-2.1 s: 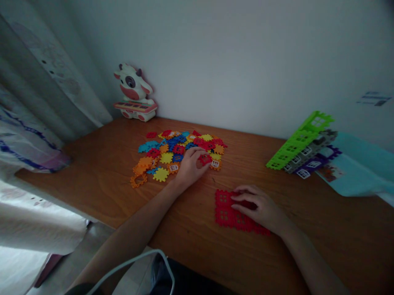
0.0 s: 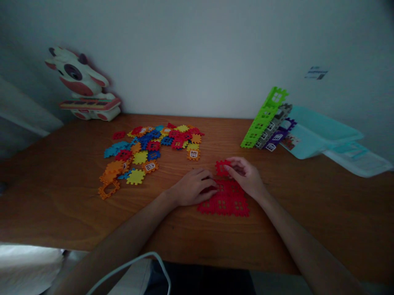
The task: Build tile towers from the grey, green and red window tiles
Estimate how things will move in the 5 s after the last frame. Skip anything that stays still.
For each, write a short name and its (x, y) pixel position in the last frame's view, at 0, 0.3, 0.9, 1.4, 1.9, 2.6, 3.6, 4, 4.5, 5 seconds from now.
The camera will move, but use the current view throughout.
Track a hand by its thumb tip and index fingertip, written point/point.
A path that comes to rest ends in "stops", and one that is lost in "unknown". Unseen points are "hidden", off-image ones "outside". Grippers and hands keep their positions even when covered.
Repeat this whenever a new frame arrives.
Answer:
red panel of joined window tiles: (224, 198) (224, 198) (224, 199) (224, 201) (225, 201) (215, 202) (169, 199) stops
red square window tile: (223, 168) (220, 174) (219, 174) (221, 173) (219, 172) (215, 174) (170, 176) stops
red square window tile: (124, 156) (124, 156) (124, 156) (124, 156) (124, 156) (124, 156) (122, 151) (126, 151) (104, 142) (96, 144)
red square window tile: hidden hidden hidden hidden hidden hidden hidden (134, 130) (116, 130) (113, 138)
left hand: (216, 192)/(216, 188) (216, 192)/(217, 188) (215, 189)/(219, 183) (214, 190)/(218, 183) (214, 191)/(216, 183) (204, 191)/(205, 187) (123, 151)/(123, 146) (126, 154)/(125, 149) (87, 133)/(91, 136) (77, 136)/(79, 138)
right hand: (226, 168)/(226, 162) (222, 172)/(223, 170) (221, 170)/(221, 168) (220, 171)/(219, 170) (218, 172)/(218, 170) (213, 174)/(214, 173) (143, 142)/(144, 138) (133, 136)/(133, 126) (114, 129)/(121, 128) (112, 142)/(115, 137)

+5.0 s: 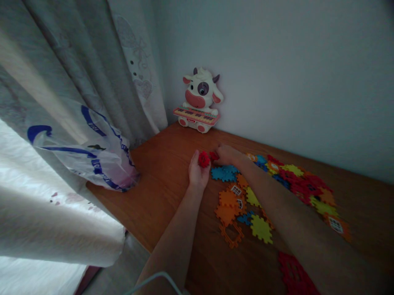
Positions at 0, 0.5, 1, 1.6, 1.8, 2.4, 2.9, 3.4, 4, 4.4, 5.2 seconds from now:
red square window tile: (204, 160) (210, 167) (242, 188) outside outside (379, 280) stops
red square window tile: (214, 156) (217, 158) (270, 176) outside outside outside hidden hidden hidden hidden hidden
bunch of red tiles: hidden hidden hidden (283, 193) (283, 193) (278, 192) (287, 196) (319, 205) (312, 202) (330, 212) (334, 223)
red square window tile: hidden hidden hidden hidden hidden hidden (309, 193) (306, 194) (318, 193) (355, 210) outside
left hand: (198, 150)/(199, 152) (211, 158)/(206, 157) (250, 183)/(241, 183) outside outside (282, 195)/(273, 183) (283, 196)/(281, 180) (309, 203)/(310, 189) (307, 199)/(310, 191) (322, 205)/(321, 196) (332, 217)/(326, 214)
right hand: (214, 161)/(215, 155) (218, 167)/(218, 161) (263, 175)/(255, 171) outside outside outside (300, 209)/(298, 176) (295, 200)/(290, 182) (304, 194)/(300, 188) (330, 204)/(325, 200) (321, 201)/(321, 193)

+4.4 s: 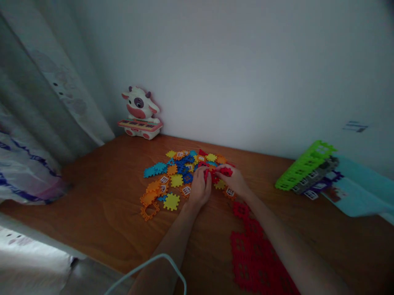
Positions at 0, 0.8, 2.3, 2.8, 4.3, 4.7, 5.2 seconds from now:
bunch of red tiles: (207, 175) (212, 182) (197, 171) (198, 173) (219, 185) (218, 185) (224, 188)
red square window tile: (225, 171) (217, 224) stops
red triangle tile: (202, 152) (202, 152) (200, 152) (203, 149) (230, 158) (243, 163) (281, 199)
red triangle tile: hidden hidden (226, 164) hidden hidden (246, 164) (287, 202)
left hand: (208, 173)/(210, 168) (215, 179)/(216, 179) (200, 165)/(198, 165) (203, 169)/(202, 168) (223, 185)/(226, 184) (223, 185)/(225, 183) (233, 194)/(226, 187)
right hand: (216, 172)/(216, 171) (220, 173)/(222, 167) (204, 152)/(202, 156) (199, 153)/(203, 153) (223, 166)/(227, 164) (236, 167)/(242, 165) (268, 197)/(271, 196)

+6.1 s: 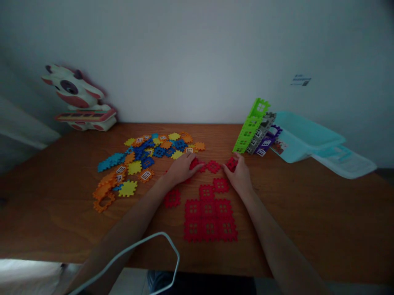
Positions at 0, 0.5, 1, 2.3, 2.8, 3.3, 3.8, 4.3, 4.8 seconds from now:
red panel of joined window tiles: (210, 219) (210, 219) (210, 219) (210, 219) (210, 219) (210, 219) (215, 224) (210, 217) (211, 217)
red square window tile: (199, 167) (191, 181) (191, 181) (191, 181) (195, 181) (193, 187) (193, 198) (192, 191) (192, 191)
red square window tile: (221, 185) (221, 185) (221, 185) (224, 186) (222, 188) (220, 189) (224, 194) (223, 190) (223, 190)
bunch of red tiles: (194, 165) (165, 167) (161, 172) (167, 180) (160, 177) stops
red square window tile: (229, 166) (211, 167) (216, 174) stops
red triangle tile: (234, 164) hidden hidden (229, 192) stops
left hand: (201, 164)/(197, 163) (176, 156)/(179, 162) (166, 155)/(170, 161) (183, 174)/(183, 167) (193, 189)/(193, 181) (194, 190)/(196, 187) (200, 214)/(201, 196) (198, 199)/(196, 189) (198, 199)/(195, 190)
right hand: (223, 164)/(232, 153) (212, 172)/(210, 164) (215, 177)/(216, 178) (210, 193)/(216, 183) (218, 182)/(217, 177) (213, 185)/(210, 183) (212, 189)/(209, 189) (216, 186)/(213, 185) (214, 185)/(212, 184)

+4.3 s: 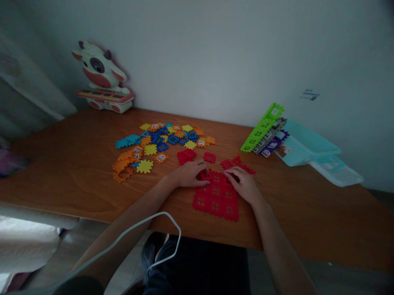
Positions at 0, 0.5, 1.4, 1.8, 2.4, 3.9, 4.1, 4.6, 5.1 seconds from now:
red panel of joined window tiles: (216, 202) (217, 202) (216, 201) (215, 200) (216, 200) (213, 202) (209, 203) stops
left hand: (210, 184)/(207, 175) (209, 183)/(207, 176) (206, 182)/(209, 177) (206, 180)/(207, 180) (208, 180)/(210, 178) (200, 167)/(199, 165) (206, 170)/(208, 170) stops
right hand: (226, 174)/(223, 174) (225, 174)/(222, 173) (228, 170)/(226, 173) (226, 172)/(224, 176) (225, 174)/(220, 173) (225, 171)/(228, 169) (224, 173)/(226, 169) (222, 173)/(228, 169) (222, 173)/(228, 165)

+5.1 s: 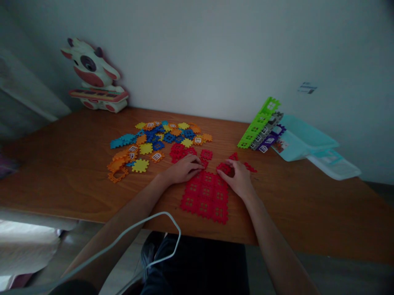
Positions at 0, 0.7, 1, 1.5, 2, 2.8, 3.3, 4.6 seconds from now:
red panel of joined window tiles: (206, 202) (206, 202) (206, 202) (206, 202) (202, 203) (205, 207) (202, 212) (202, 209)
red square window tile: (209, 179) (209, 179) (209, 179) (209, 179) (208, 180) (208, 183) (205, 186) (206, 187)
red square window tile: (198, 177) (198, 177) (198, 177) (198, 177) (196, 177) (196, 180) (193, 184) (193, 183)
red square window tile: (221, 182) (221, 182) (221, 182) (221, 182) (220, 184) (221, 186) (219, 189) (220, 190)
red square window tile: (206, 155) (206, 155) (206, 155) (206, 155) (206, 155) (206, 155) (206, 155) (214, 172)
red square window tile: (224, 169) (225, 168) (227, 167) (222, 171) (222, 172) (222, 173) (219, 174) (222, 177)
right hand: (219, 170)/(224, 162) (220, 170)/(228, 159) (223, 167)/(228, 159) (216, 173)/(217, 172) (220, 173)/(217, 170) (219, 177)/(218, 167) (212, 165)/(214, 158) (210, 180)/(208, 173)

